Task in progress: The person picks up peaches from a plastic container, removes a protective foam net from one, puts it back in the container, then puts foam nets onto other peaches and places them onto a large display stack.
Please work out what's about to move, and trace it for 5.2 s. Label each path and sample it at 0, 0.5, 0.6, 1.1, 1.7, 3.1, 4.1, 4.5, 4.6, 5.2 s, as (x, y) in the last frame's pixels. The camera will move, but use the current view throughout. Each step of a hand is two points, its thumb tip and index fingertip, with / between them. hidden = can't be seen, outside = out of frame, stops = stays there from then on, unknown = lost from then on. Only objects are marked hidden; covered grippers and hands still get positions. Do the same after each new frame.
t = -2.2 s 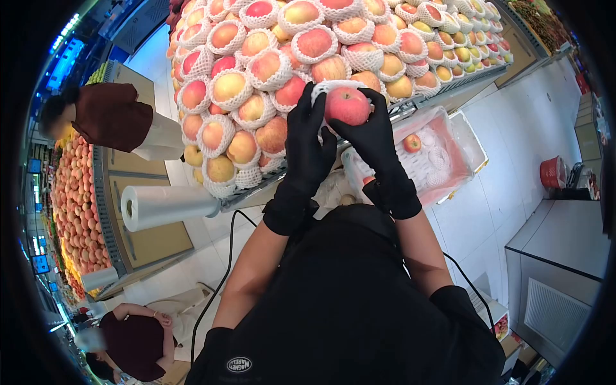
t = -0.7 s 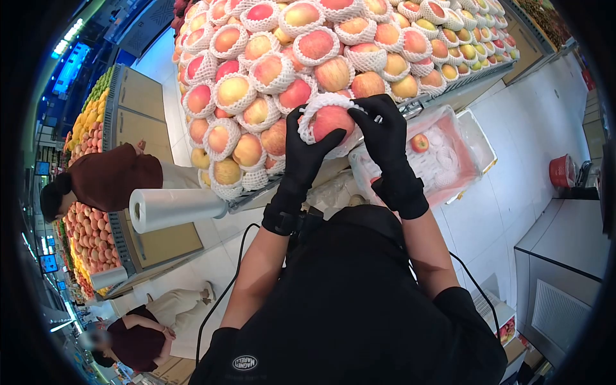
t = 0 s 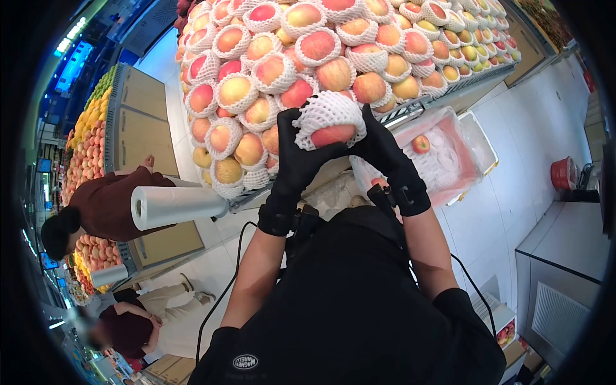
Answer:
red peach: (331, 125) (335, 120) (333, 119) (329, 136) (333, 115) (259, 138) (223, 114) (224, 18) (228, 5) (207, 22)
white foam net: (330, 116) (335, 126) (333, 125) (328, 140) (333, 109) (255, 138) (220, 117) (220, 21) (224, 9) (204, 25)
left hand: (344, 148)/(309, 109) (328, 150)/(298, 100) (331, 150)/(303, 102) (340, 164)/(306, 106) (300, 125)/(298, 107) (239, 123)/(261, 114) (209, 129)/(224, 117) (201, 125)/(210, 118) stops
right hand: (363, 112)/(341, 105) (346, 134)/(349, 95) (334, 142)/(350, 90) (333, 166)/(338, 102) (316, 141)/(327, 90) (251, 164)/(236, 112) (204, 139)/(199, 91) (221, 40)/(211, 3) (228, 24)/outside (213, 29)/(195, 12)

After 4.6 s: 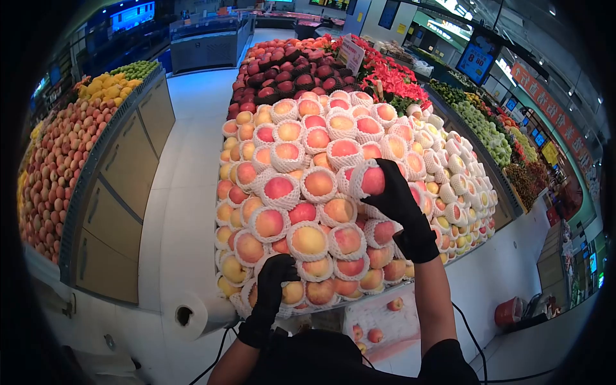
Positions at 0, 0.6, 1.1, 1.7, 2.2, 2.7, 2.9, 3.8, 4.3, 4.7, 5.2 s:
red peach: (371, 180) (311, 149) (310, 151) (315, 150) stops
white foam net: (365, 180) (307, 149) (306, 152) (315, 153) stops
left hand: (280, 263)/(289, 260) (279, 263)/(287, 260) (280, 262)/(288, 260) (278, 265)/(286, 275) (276, 275)/(285, 292) (278, 291)/(275, 300) (280, 296)/(270, 305) (352, 315)/(345, 328) (357, 327)/(350, 340) (365, 331)/(360, 344) (358, 333)/(355, 344)
right hand: (362, 199)/(372, 162) (313, 162)/(311, 131) (315, 163)/(309, 135) (367, 175)/(371, 179) (390, 263)/(392, 266) (378, 314)/(375, 324) (376, 332)/(377, 329) (387, 355)/(384, 353) (372, 358)/(373, 354) (374, 353)/(378, 349) (373, 337)/(382, 334)

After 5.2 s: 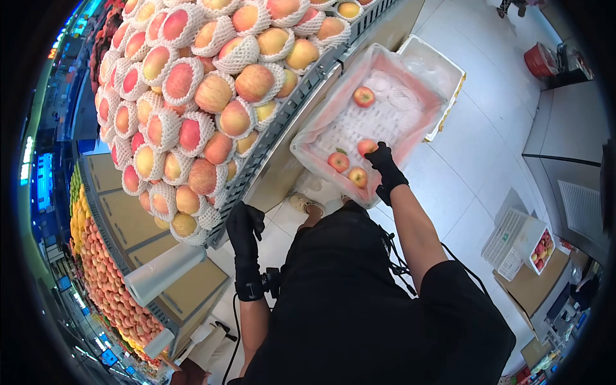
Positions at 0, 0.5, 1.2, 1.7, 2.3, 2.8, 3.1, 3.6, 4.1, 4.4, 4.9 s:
red peach: (367, 147) (363, 149) (359, 107) (265, 159) (245, 176) (242, 185) (240, 172) (237, 147) (245, 136) (233, 148) (238, 149)
left hand: (239, 205)/(257, 217) (241, 208)/(258, 218) (247, 192)/(250, 187) (286, 190)/(243, 150) (254, 203)/(232, 167) (222, 208)/(241, 174) (220, 199)/(224, 167) (209, 161)/(238, 142) (213, 156)/(230, 135) (256, 177)/(210, 130) (261, 176)/(209, 134)
right hand: (363, 155)/(376, 144) (356, 158)/(368, 141) (348, 120)/(365, 98) (257, 186)/(269, 130) (271, 187)/(263, 143) (265, 174)/(253, 149) (261, 172)/(249, 134) (271, 144)/(266, 111) (263, 136)/(265, 108) (268, 151)/(259, 110) (282, 151)/(265, 114)

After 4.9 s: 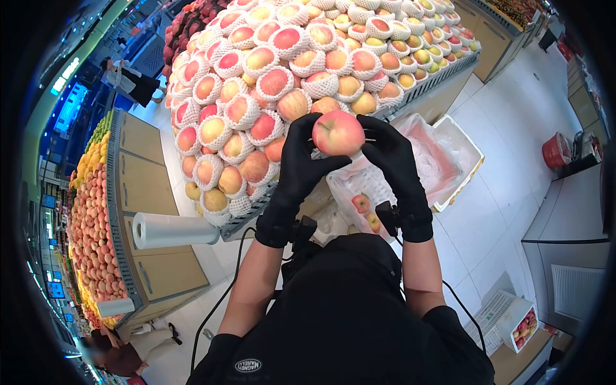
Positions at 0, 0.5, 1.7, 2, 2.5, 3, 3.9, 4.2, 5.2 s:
red peach: (338, 134) (315, 126) (326, 134) (321, 146) (297, 179) (293, 189) (294, 189) (293, 190) (296, 178)
left hand: (345, 156)/(321, 118) (331, 149)/(330, 132) (348, 157)/(309, 116) (342, 164)/(307, 127) (315, 192)/(286, 163) (309, 201)/(283, 175) (308, 201)/(286, 178) (308, 202)/(285, 178) (313, 191)/(288, 165)
right hand: (364, 145)/(360, 121) (342, 141)/(337, 115) (354, 133)/(347, 122) (368, 140)/(361, 144) (385, 179)/(389, 191) (394, 195)/(389, 198) (401, 164)/(409, 159) (403, 162)/(410, 154) (414, 144)/(414, 137)

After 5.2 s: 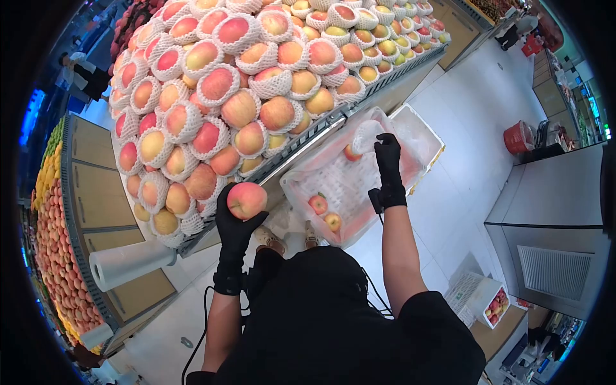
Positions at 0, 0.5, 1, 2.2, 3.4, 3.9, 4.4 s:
red peach: (246, 200) (273, 194) (263, 172) (314, 152) (292, 164) (292, 153) (277, 166)
white foam net: (365, 138) (313, 163) (290, 172) (281, 162) (267, 151) (269, 154) (263, 157)
left hand: (267, 214)/(236, 186) (284, 215)/(272, 180) (255, 174)/(273, 165) (269, 178)/(270, 160) (268, 179)/(261, 156) (270, 180)/(252, 161) (268, 174)/(266, 155)
right hand: (375, 145)/(376, 137) (325, 166)/(325, 151) (305, 170)/(299, 156) (323, 156)/(312, 139) (281, 180)/(307, 130) (273, 174)/(313, 125) (269, 183)/(290, 136)

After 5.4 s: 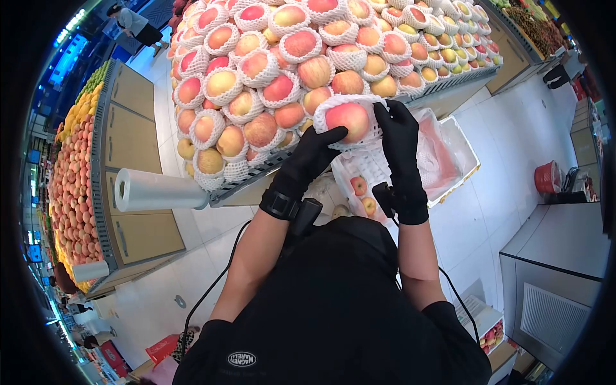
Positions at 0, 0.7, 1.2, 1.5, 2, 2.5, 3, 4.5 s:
red peach: (347, 122) (342, 146) (336, 158) (320, 166) (287, 176) (292, 170) (318, 154) (343, 140)
white foam net: (350, 116) (335, 139) (335, 152) (317, 160) (287, 171) (290, 165) (312, 149) (339, 136)
left hand: (344, 131)/(345, 113) (346, 162)/(336, 135) (342, 174)/(331, 147) (324, 184)/(313, 151) (290, 194)/(288, 164) (287, 179)/(295, 161) (316, 170)/(316, 147) (325, 126)/(336, 125)
right hand: (374, 106)/(375, 104) (358, 133)/(357, 131) (357, 150)/(358, 148) (342, 155)/(341, 154) (313, 167)/(314, 166) (306, 157)/(315, 148) (327, 136)/(333, 139) (351, 132)/(346, 122)

